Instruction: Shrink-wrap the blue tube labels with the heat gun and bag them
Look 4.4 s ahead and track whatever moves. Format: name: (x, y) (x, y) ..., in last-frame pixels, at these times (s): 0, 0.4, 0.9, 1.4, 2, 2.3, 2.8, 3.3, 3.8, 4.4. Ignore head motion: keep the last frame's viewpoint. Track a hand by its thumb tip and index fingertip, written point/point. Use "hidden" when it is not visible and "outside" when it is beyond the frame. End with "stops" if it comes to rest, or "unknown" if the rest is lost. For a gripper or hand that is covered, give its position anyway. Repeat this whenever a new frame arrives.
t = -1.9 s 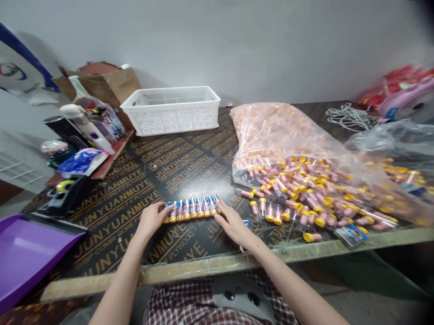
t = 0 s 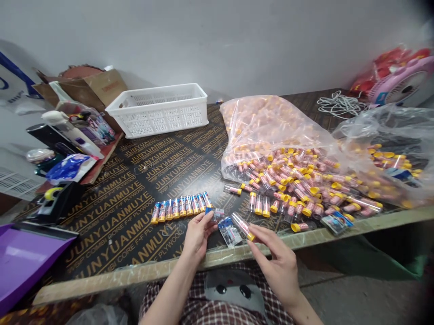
pink tube with yellow cap: (243, 227) (232, 230) (228, 239) (232, 248) (232, 249) (231, 248) (181, 221) (163, 218) (148, 215) (148, 215)
blue label sleeve: (215, 215) (213, 216) (223, 226) (228, 234) (228, 236) (227, 236) (179, 214) (163, 212) (150, 210) (150, 210)
pink tube with yellow cap: (233, 190) (233, 190) (233, 190) (233, 190) (233, 190) (233, 190) (233, 190) (233, 190) (231, 198) (235, 198)
left hand: (215, 213)/(214, 214) (209, 212)/(211, 217) (227, 229)/(229, 226) (235, 239)/(237, 241) (233, 240)/(234, 244) (232, 238)/(233, 243) (185, 215)/(184, 218) unknown
right hand: (254, 243)/(249, 230) (244, 247)/(236, 233) (240, 247)/(237, 222) (240, 261)/(234, 224) (240, 262)/(236, 224) (240, 262)/(235, 223) (228, 248)/(231, 213) (238, 214)/(234, 205) (240, 204)/(231, 195) (236, 203)/(232, 200)

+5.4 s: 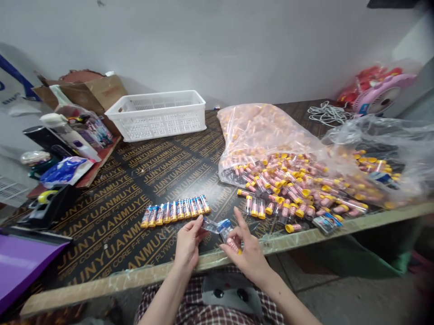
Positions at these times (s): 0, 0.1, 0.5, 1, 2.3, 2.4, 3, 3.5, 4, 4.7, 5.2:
pink tube with yellow cap: (231, 242) (230, 244) (219, 235) (228, 244) (164, 215) (143, 217) stops
blue label sleeve: (211, 225) (213, 229) (210, 223) (224, 229) (164, 206) (143, 208) (143, 215) stops
pink tube with yellow cap: (245, 193) (245, 193) (245, 193) (245, 193) (245, 193) (245, 193) (244, 191) (247, 216) (239, 222) (225, 231) (227, 240)
blue label sleeve: hidden hidden hidden hidden hidden hidden (227, 232) (228, 230) (215, 221) (209, 219) (223, 227)
left hand: (204, 217)/(204, 223) (206, 218)/(207, 225) (215, 221)/(210, 215) (227, 231)/(230, 233) (170, 208)/(167, 212) (150, 206)/(144, 210) (206, 219)/(205, 221) (219, 225)/(220, 228) (215, 220)/(208, 216) (202, 213)/(205, 217) (224, 229)/(225, 229)
right hand: (225, 244)/(236, 209) (225, 247)/(230, 212) (228, 257)/(232, 220) (237, 254)/(231, 218) (234, 234)/(241, 204) (240, 226)/(243, 204) (241, 197)/(236, 190) (247, 217)/(239, 209) (249, 235)/(246, 224) (236, 244)/(229, 233) (235, 248)/(231, 221)

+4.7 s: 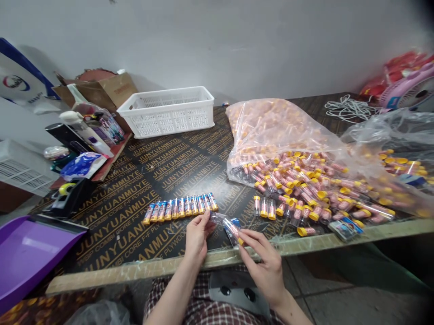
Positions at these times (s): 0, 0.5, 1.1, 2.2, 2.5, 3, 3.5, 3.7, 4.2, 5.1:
pink tube with yellow cap: (233, 231) (235, 240) (238, 249) (137, 214) (146, 214) stops
blue label sleeve: (218, 218) (232, 227) (234, 234) (138, 207) (147, 208) stops
pink tube with yellow cap: (257, 205) (257, 205) (257, 205) (257, 205) (257, 205) (257, 203) (257, 209) (264, 216) (263, 227) (242, 229)
blue label sleeve: hidden hidden hidden hidden hidden (235, 232) (236, 230) (235, 229) (236, 229) (220, 218)
left hand: (211, 211)/(213, 216) (233, 229)/(234, 229) (241, 240)/(239, 243) (147, 205)/(140, 210) (154, 207)/(148, 213) (179, 207)/(178, 206) (230, 223)/(230, 226) (229, 223)/(229, 224) (230, 227)/(230, 229) (214, 213)/(214, 218)
right hand: (245, 245)/(238, 233) (244, 249)/(240, 222) (247, 265)/(237, 228) (210, 216)/(209, 194) (213, 216)/(210, 196) (251, 200)/(253, 191) (260, 214)/(255, 207) (265, 219)/(259, 202) (265, 229)/(259, 225) (251, 246)/(247, 234)

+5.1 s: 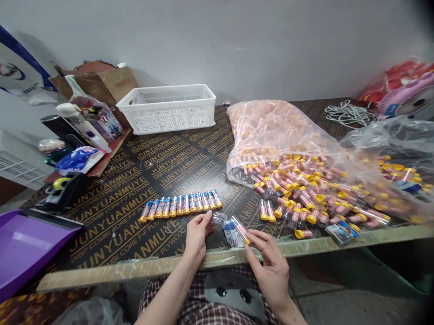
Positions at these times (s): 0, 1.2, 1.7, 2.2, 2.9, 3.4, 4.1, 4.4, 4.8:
pink tube with yellow cap: (241, 230) (238, 247) (235, 245) (213, 208) (216, 198) stops
blue label sleeve: (218, 218) (234, 233) (231, 232) (210, 200) (214, 193) stops
pink tube with yellow cap: (264, 209) (264, 209) (264, 209) (264, 209) (262, 215) (261, 219) (249, 228) (243, 231) (231, 235)
blue label sleeve: hidden hidden hidden (232, 233) (235, 229) (233, 226) (228, 220) (223, 218) (226, 223)
left hand: (213, 213)/(213, 218) (239, 236)/(237, 241) (236, 235)/(234, 239) (219, 202)/(213, 199) (229, 216)/(224, 219) (226, 225)/(227, 225) (224, 215)/(222, 216) (215, 210)/(215, 217) (226, 217)/(226, 212)
right hand: (249, 247)/(245, 236) (243, 262)/(238, 224) (241, 261)/(237, 224) (225, 217)/(228, 192) (242, 193)/(240, 185) (262, 221)/(258, 211) (258, 244)/(254, 232) (254, 249)/(248, 237) (245, 249)/(234, 234)

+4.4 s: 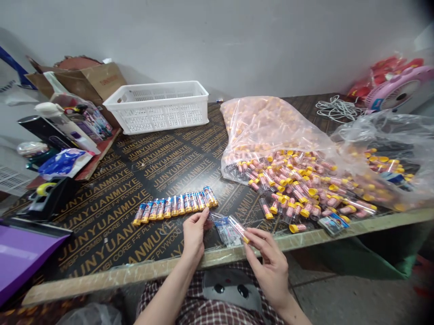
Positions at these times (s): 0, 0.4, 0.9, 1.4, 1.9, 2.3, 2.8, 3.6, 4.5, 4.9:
pink tube with yellow cap: (239, 229) (227, 233) (232, 244) (233, 243) (200, 199) (211, 198) hidden hidden hidden hidden
blue label sleeve: (218, 218) (220, 223) (229, 230) (228, 229) (199, 191) (209, 192) hidden hidden hidden hidden
pink tube with yellow cap: (266, 209) (266, 209) (266, 209) (266, 209) (266, 209) (266, 209) (267, 209) (250, 213) (225, 234) (233, 244)
blue label sleeve: hidden hidden hidden hidden (227, 230) (227, 230) (229, 227) (221, 219) (217, 220) (229, 229)
left hand: (210, 209)/(210, 216) (221, 216)/(222, 211) (236, 233)/(235, 232) (236, 233)/(235, 230) (209, 191)/(199, 189) (207, 188)/(200, 189) (221, 223)/(219, 226) (217, 216)/(216, 216) (222, 217)/(222, 216) (235, 235)/(237, 234)
right hand: (250, 247)/(244, 235) (241, 247)/(229, 233) (240, 258)/(232, 221) (239, 257)/(235, 221) (224, 202)/(228, 184) (221, 197)/(218, 187) (256, 207)/(257, 199) (255, 222)/(256, 212) (236, 245)/(230, 235) (242, 256)/(232, 219)

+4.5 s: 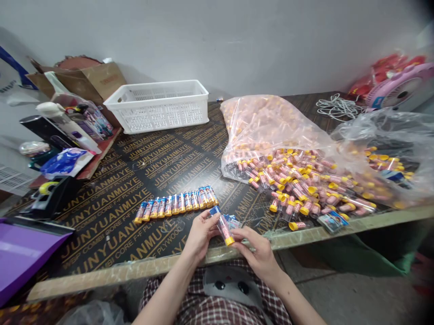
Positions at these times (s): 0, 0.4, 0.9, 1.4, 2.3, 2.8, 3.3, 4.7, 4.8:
pink tube with yellow cap: (225, 231) (233, 241) (233, 240) (204, 201) hidden hidden hidden hidden hidden
blue label sleeve: (218, 218) (229, 226) (230, 227) (200, 198) hidden hidden hidden hidden hidden
pink tube with yellow cap: (275, 202) (275, 202) (275, 202) (275, 202) (277, 204) (252, 210) (241, 220) (228, 230) (229, 229)
blue label sleeve: hidden hidden hidden (228, 227) (231, 225) (227, 219) (218, 214) (210, 215) (208, 215)
left hand: (222, 215)/(222, 214) (235, 232)/(237, 232) (237, 235)/(238, 232) (211, 204)/(204, 205) (223, 223)/(222, 227) (223, 219)/(218, 220) (212, 208)/(212, 213) (205, 208)/(209, 213) (203, 207)/(207, 213)
right hand: (236, 242)/(230, 232) (242, 252)/(232, 217) (242, 253)/(237, 216) (236, 245)/(243, 208) (279, 199)/(275, 193) (261, 219)/(256, 212) (252, 233)/(247, 221) (241, 244)/(232, 237) (242, 243)/(234, 236)

